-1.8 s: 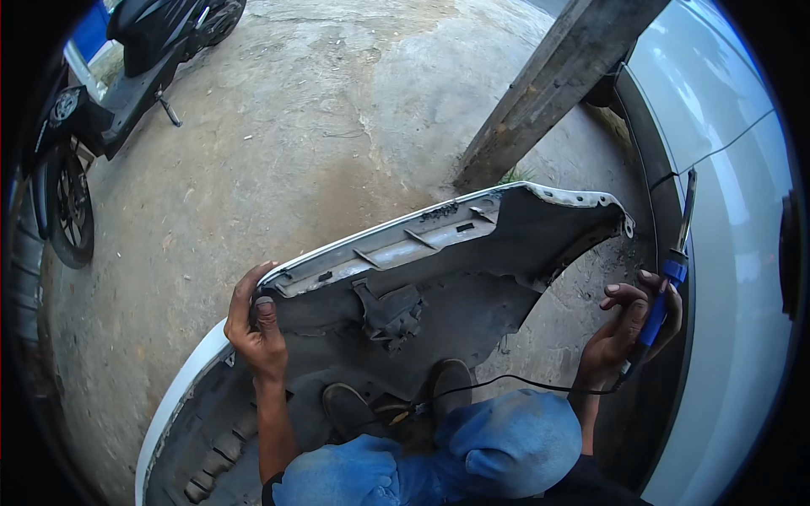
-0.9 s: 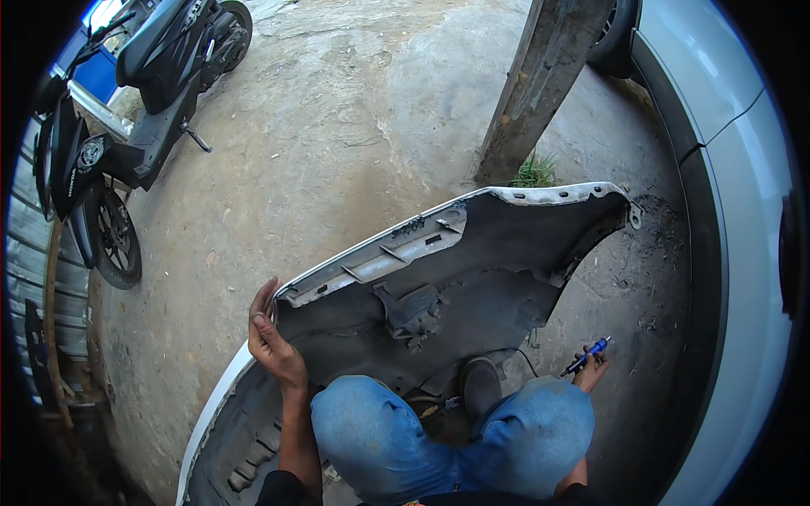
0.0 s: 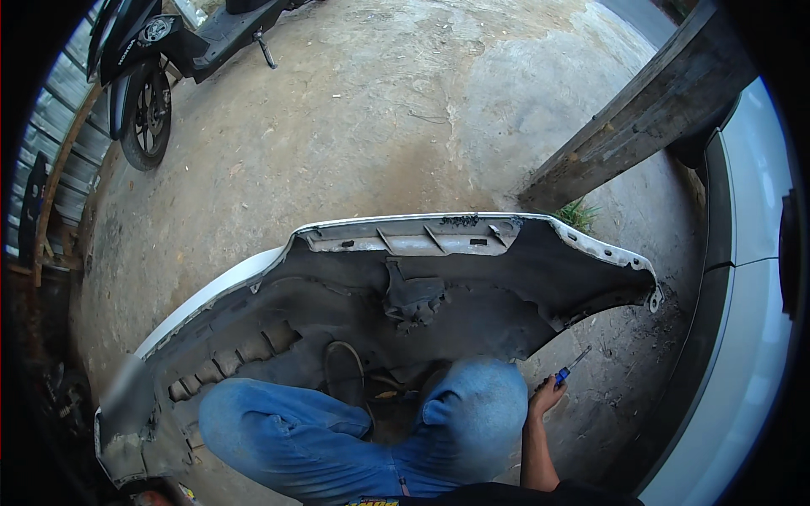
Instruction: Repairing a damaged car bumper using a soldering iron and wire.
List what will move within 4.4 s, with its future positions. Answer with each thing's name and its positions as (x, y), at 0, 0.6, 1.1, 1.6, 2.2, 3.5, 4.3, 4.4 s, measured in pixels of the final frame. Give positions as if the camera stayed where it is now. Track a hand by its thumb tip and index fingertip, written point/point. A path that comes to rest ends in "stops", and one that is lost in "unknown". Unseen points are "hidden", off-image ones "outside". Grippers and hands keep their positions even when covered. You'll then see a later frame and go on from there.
blue soldering iron: (564, 373) (567, 366) (622, 368) (646, 319) (710, 303) (560, 385) stops
metal pliers: hidden hidden hidden hidden hidden (403, 394) (377, 395) (377, 395)
left hand: (282, 433)/(288, 428) outside (287, 440)/(294, 443) (432, 291)/(434, 256) (448, 219)/(505, 240) (317, 380)/(319, 391) (407, 354)/(410, 345) (407, 354)/(410, 345)
right hand: (553, 376)/(555, 376) (558, 365)/(555, 367) (618, 371)/(613, 366) (640, 340)/(658, 309) (702, 323)/(688, 299) (506, 383)/(509, 380) (395, 396)/(380, 373) (394, 396)/(380, 374)

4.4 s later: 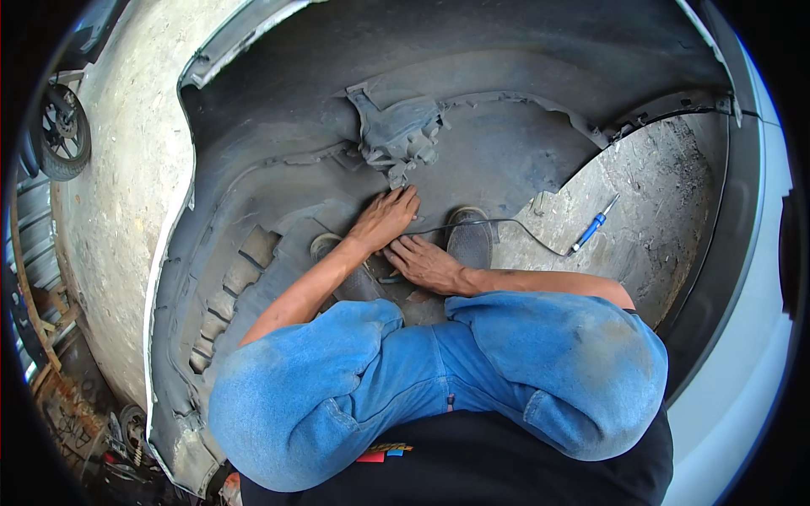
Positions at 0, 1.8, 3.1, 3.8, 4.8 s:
metal pliers: (391, 275) (504, 222) (528, 195) (532, 220) (525, 180)
thin piece of wire: hidden (478, 200) (512, 173) (518, 211) (515, 152)
left hand: (411, 214)/(411, 203) (463, 166)/(468, 143) (499, 161)/(514, 200) (503, 198)/(513, 243) (494, 186)/(503, 157)
right hand: (411, 270)/(387, 249) (508, 250)/(499, 204) (523, 211)/(515, 135) (509, 218)/(510, 154) (516, 183)/(524, 129)

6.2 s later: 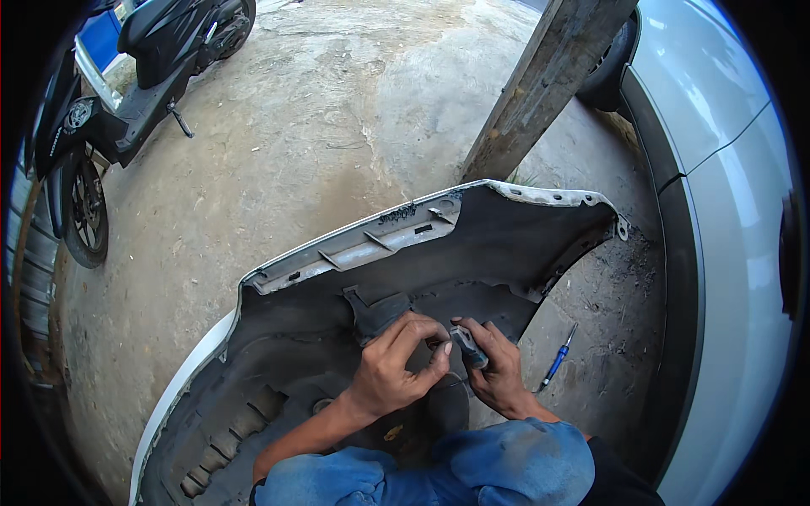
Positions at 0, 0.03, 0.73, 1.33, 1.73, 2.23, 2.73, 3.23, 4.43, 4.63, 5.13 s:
thin piece of wire: (451, 335) (451, 334) (447, 333) (440, 336) (437, 339) (437, 344) (436, 341) (434, 337) (431, 338) (432, 341) (431, 346)
left hand: (448, 350)/(442, 338) (449, 349)/(441, 337) (441, 347)/(442, 339) (432, 338)/(424, 330) (428, 344)/(425, 332) (428, 350)/(426, 339) (428, 347)/(425, 338) (426, 344)/(423, 334) (429, 344)/(424, 332) (427, 345)/(426, 333) (430, 351)/(427, 342)
right hand: (467, 353)/(458, 317) (467, 352)/(458, 316) (460, 358)/(451, 321) (446, 366)/(444, 318) (449, 367)/(445, 321) (450, 370)/(449, 323) (449, 371)/(445, 324) (448, 368)/(442, 325) (448, 375)/(440, 331) (452, 372)/(444, 331) (461, 379)/(446, 342)

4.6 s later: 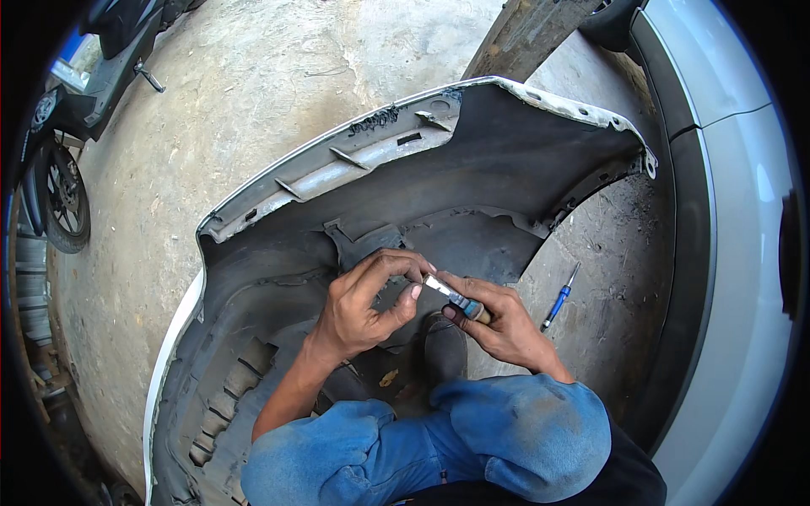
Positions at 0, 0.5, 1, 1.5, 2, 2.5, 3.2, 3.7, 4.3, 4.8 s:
metal pliers: (457, 299) (460, 301) (459, 298) (461, 292) (465, 292) (454, 277) (448, 273) (453, 271) (452, 271) (444, 290)
thin piece of wire: (423, 281) (422, 287) (420, 281) (421, 281) (424, 295) (421, 263) (428, 260) (435, 268) hidden hidden
left hand: (418, 285)/(416, 271) (421, 294)/(417, 282) (409, 290)/(409, 277) (406, 296)/(403, 287) (412, 307)/(417, 294) (411, 276)/(411, 263) (421, 265)/(412, 259) (425, 277)/(418, 269) (429, 277)/(423, 269) (425, 286)/(422, 289)
right hand: (448, 316)/(437, 268) (458, 323)/(440, 281) (464, 315)/(443, 273) (475, 307)/(444, 252) (503, 295)/(441, 263) (479, 295)/(446, 245) (427, 301)/(426, 260) (436, 300)/(436, 263) (433, 294)/(437, 274) (426, 316)/(431, 299)

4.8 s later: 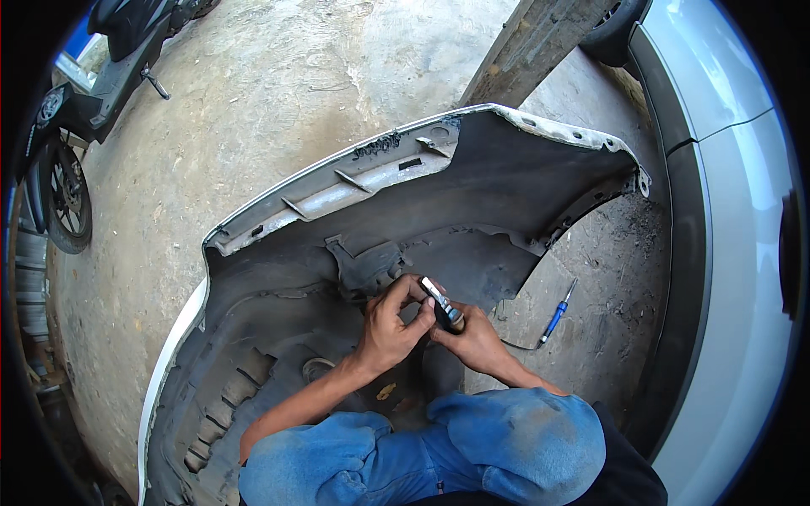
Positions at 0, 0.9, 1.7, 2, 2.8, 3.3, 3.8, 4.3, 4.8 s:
metal pliers: (444, 306) (489, 315) hidden hidden (487, 373) stops
thin piece of wire: hidden (440, 301) (441, 314) (439, 323) (472, 135) (446, 128) (463, 140) (462, 151) (454, 147)
white car bumper: (335, 281) (335, 281) (335, 281) (335, 281) (335, 281) (340, 319) (359, 323) stops
left hand: (426, 302)/(423, 305) (429, 302)/(430, 301) (440, 317)/(436, 316) (429, 327)/(435, 325) (429, 361)/(438, 329) (433, 199)/(417, 132) (431, 210)/(424, 140) stops
right hand: (426, 332)/(432, 315) (491, 331)/(498, 306) (449, 313)/(444, 311) (446, 326)/(441, 320) (493, 149)/(496, 123) (461, 141)/(469, 115) (477, 159)/(477, 126) (490, 161)/(486, 131) (468, 163)/(473, 133)

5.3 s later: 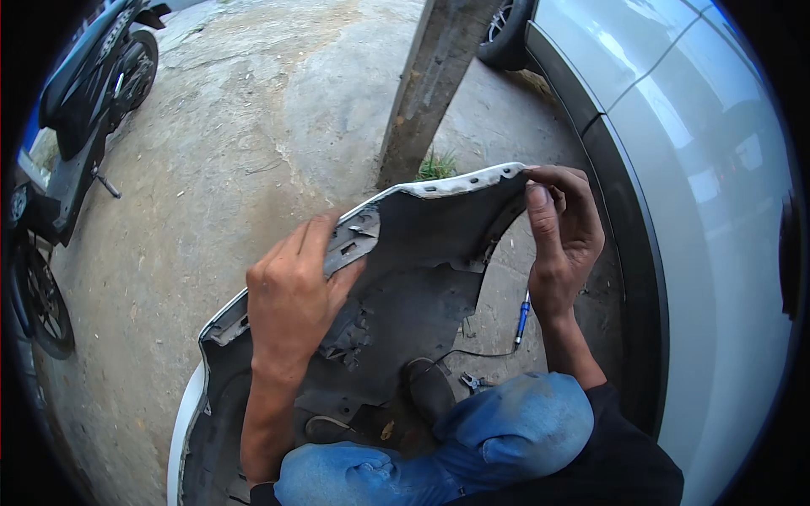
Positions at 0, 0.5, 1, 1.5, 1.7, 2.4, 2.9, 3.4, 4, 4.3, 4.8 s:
blue soldering iron: (524, 310) (526, 314) (553, 289) (649, 166) (687, 175) (552, 132) (551, 166) (531, 246) (498, 226) (491, 223) (492, 217)
left hand: (350, 262)/(334, 217) (346, 252)/(333, 218) (350, 257)/(331, 220) (354, 255)/(335, 219) (359, 253)/(341, 215) stops
right hand: (528, 194)/(532, 172) (517, 332)/(529, 338) (542, 309)/(549, 299) (595, 249)/(620, 201) (610, 242)/(645, 198) (626, 193)/(602, 153) (610, 221)/(593, 183) (621, 278)/(589, 247) (594, 236)/(562, 218) (584, 224)/(553, 210) (574, 216)/(550, 207)

